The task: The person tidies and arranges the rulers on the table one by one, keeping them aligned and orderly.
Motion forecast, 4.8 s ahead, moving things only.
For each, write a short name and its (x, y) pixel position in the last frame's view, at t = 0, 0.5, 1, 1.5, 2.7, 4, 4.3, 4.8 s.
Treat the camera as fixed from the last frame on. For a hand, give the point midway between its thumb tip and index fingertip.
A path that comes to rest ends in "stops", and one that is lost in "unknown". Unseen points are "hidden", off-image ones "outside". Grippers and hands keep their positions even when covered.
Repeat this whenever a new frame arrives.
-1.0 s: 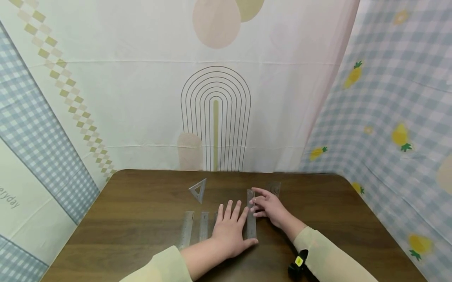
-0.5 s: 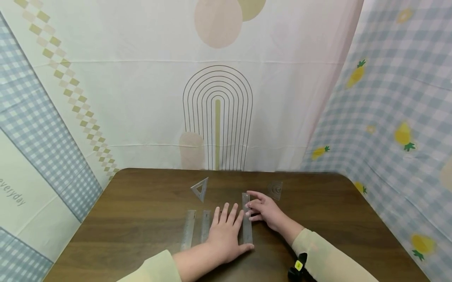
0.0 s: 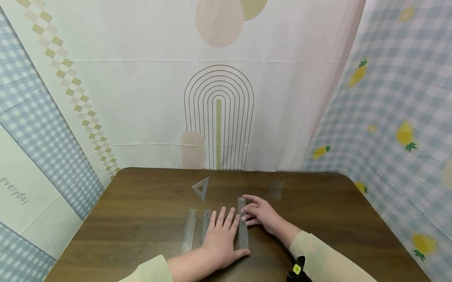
clear straight ruler: (243, 223) (239, 228) (237, 231) (237, 235) stops
right hand: (245, 201) (241, 206) (238, 210) (237, 215) (238, 216) (238, 215) (238, 214) (239, 212)

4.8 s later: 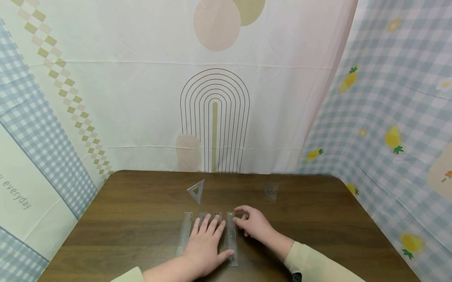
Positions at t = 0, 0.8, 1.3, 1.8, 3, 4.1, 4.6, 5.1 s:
left hand: (231, 236) (216, 213) (203, 201) (195, 196) (195, 193) unknown
right hand: (235, 214) (230, 207) (224, 198) (216, 190) (205, 180) (203, 180) stops

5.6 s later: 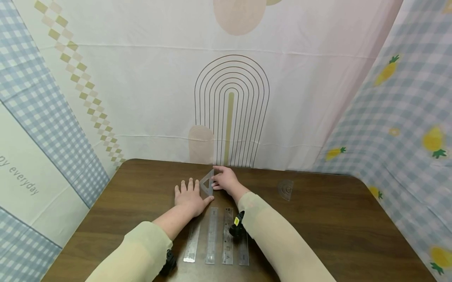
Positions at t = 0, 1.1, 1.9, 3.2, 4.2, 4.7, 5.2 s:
clear triangular set square: (208, 183) (212, 180) (228, 182) (255, 208) (263, 224) stops
right hand: (215, 171) (221, 169) (238, 172) (267, 198) (276, 215) (272, 215) (267, 218)

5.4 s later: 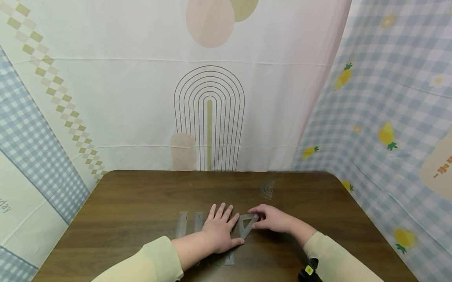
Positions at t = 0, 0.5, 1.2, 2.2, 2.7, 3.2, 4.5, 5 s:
clear triangular set square: (246, 223) (248, 225) (253, 234) (256, 247) (257, 250) stops
right hand: (251, 218) (253, 220) (258, 233) (264, 249) (265, 252) stops

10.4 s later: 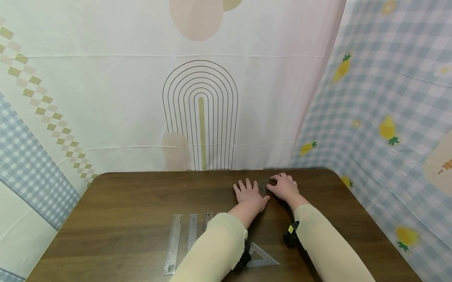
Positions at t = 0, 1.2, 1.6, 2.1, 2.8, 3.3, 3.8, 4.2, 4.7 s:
clear semicircular protractor: (265, 186) (265, 185) (266, 185) (265, 185) (267, 187) (270, 190) (278, 198) (286, 214) (292, 229)
right hand: (270, 181) (273, 177) (273, 176) (274, 175) (277, 177) (281, 180) (289, 188) (297, 203) (305, 219)

